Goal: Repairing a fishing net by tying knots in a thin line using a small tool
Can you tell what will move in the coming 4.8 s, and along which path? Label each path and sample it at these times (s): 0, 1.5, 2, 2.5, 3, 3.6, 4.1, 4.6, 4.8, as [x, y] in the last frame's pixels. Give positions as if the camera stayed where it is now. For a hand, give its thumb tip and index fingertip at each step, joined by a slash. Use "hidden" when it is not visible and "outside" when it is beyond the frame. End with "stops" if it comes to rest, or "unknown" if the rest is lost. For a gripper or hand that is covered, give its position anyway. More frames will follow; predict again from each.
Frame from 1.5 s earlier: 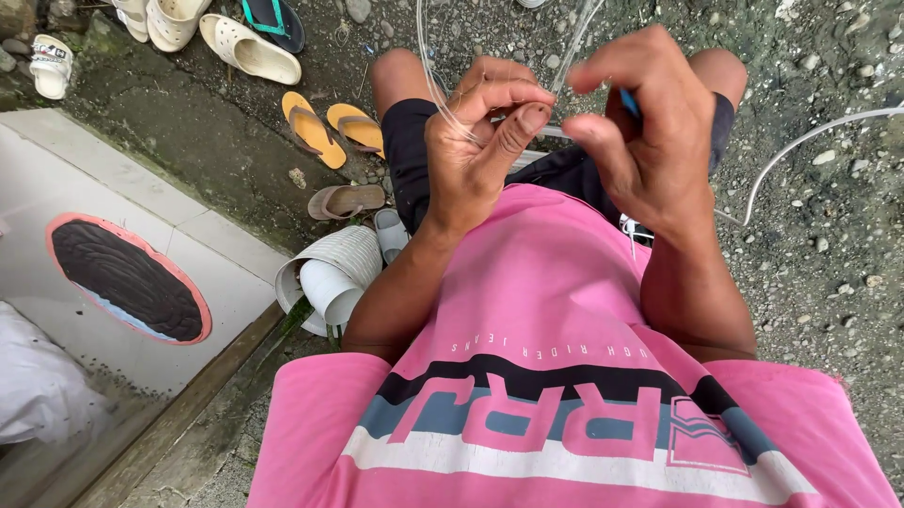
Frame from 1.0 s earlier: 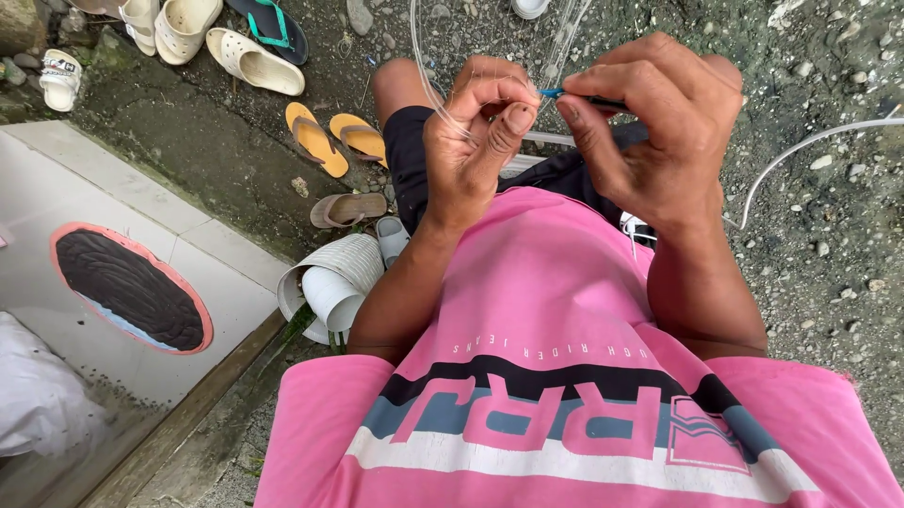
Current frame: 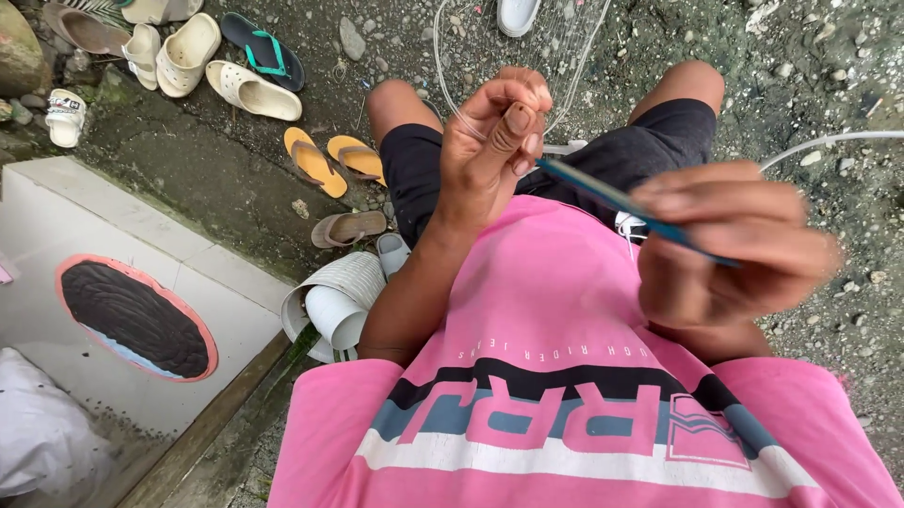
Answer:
blue netting needle: [629, 207] [575, 146] [596, 174] [642, 112] [554, 177] [541, 108] [535, 103] [608, 150] [556, 230]
clear fishing net with white edge line: [487, 124] [499, 128] [495, 131] [480, 134] [463, 132] [445, 131] [456, 109] [465, 122] [476, 122]
left hand: [524, 114]/[532, 106] [544, 130]/[552, 128] [532, 127]/[540, 122] [515, 140]/[514, 129] [519, 131]/[498, 130] [468, 112]/[489, 136] [489, 100]/[503, 120] [509, 111]/[506, 135] [530, 120]/[503, 140]
right hand: [681, 241]/[722, 241] [577, 141]/[593, 107] [573, 178]/[575, 162] [580, 114]/[561, 121] [548, 198]/[511, 163] [543, 93]/[538, 101] [497, 116]/[484, 83] [569, 149]/[588, 110] [534, 195]/[515, 176]

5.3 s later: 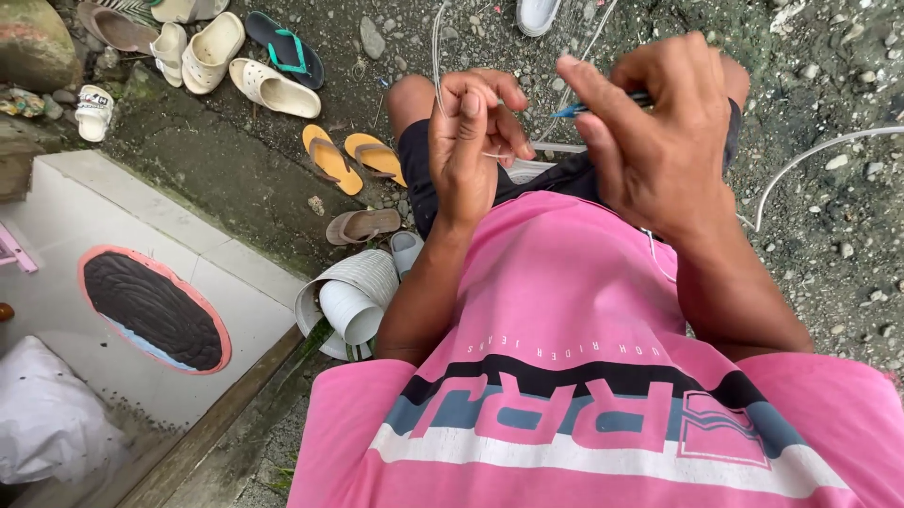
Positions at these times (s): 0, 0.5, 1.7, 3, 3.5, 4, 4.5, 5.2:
blue netting needle: [600, 104] [590, 96] [511, 246] [627, 147] [624, 99] [641, 154] [581, 216] [554, 92]
left hand: [474, 96]/[492, 107] [476, 89]/[516, 118] [491, 152]/[466, 149] [564, 129]/[493, 135] [555, 117]/[492, 143] [551, 120]/[492, 148] [538, 132]/[486, 163] [502, 109]/[473, 145]
right hand: [587, 120]/[567, 59] [578, 104]/[576, 82] [563, 208]/[557, 204] [679, 187]/[656, 175] [590, 116]/[613, 66] [582, 141]/[576, 132] [597, 182]/[540, 160] [560, 70]/[562, 66]

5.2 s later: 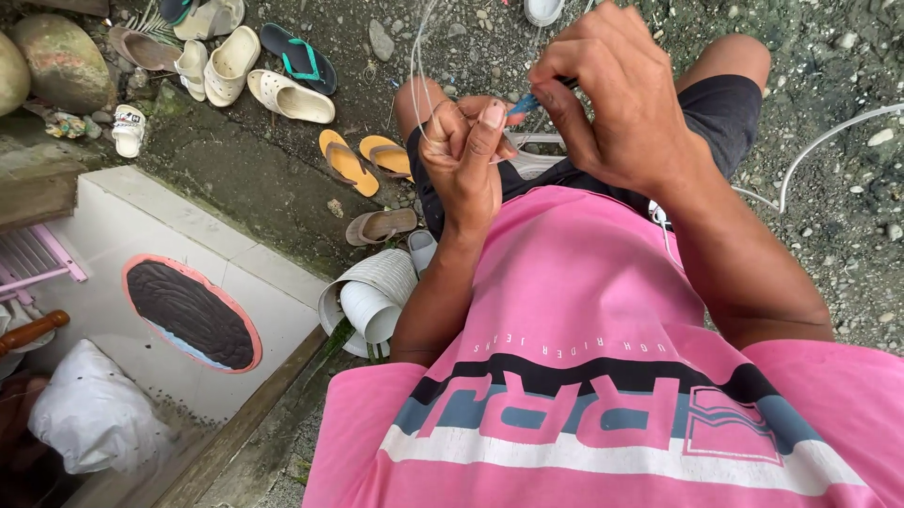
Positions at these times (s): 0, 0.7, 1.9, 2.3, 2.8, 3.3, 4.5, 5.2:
blue netting needle: [537, 97] hidden [676, 75] [677, 76] [663, 79] [709, 157] [520, 138] [486, 170]
clear fishing net with white edge line: [449, 138] [450, 142] [544, 121] [542, 135] [544, 138] [493, 126] [471, 117] [426, 87]
left hand: [493, 113]/[468, 150] [509, 140]/[477, 168] [490, 77]/[507, 97] [538, 144]/[499, 136] [545, 139]/[502, 133] [532, 138]/[502, 139] [534, 152]/[493, 141] [406, 181]/[422, 116]
right hand: [541, 75]/[544, 71] [579, 282]/[523, 289] [614, 81]/[630, 78] [611, 85]/[626, 82] [601, 84]/[616, 84] [676, 178]/[670, 132] [529, 156]/[513, 118] [586, 153]/[563, 141]

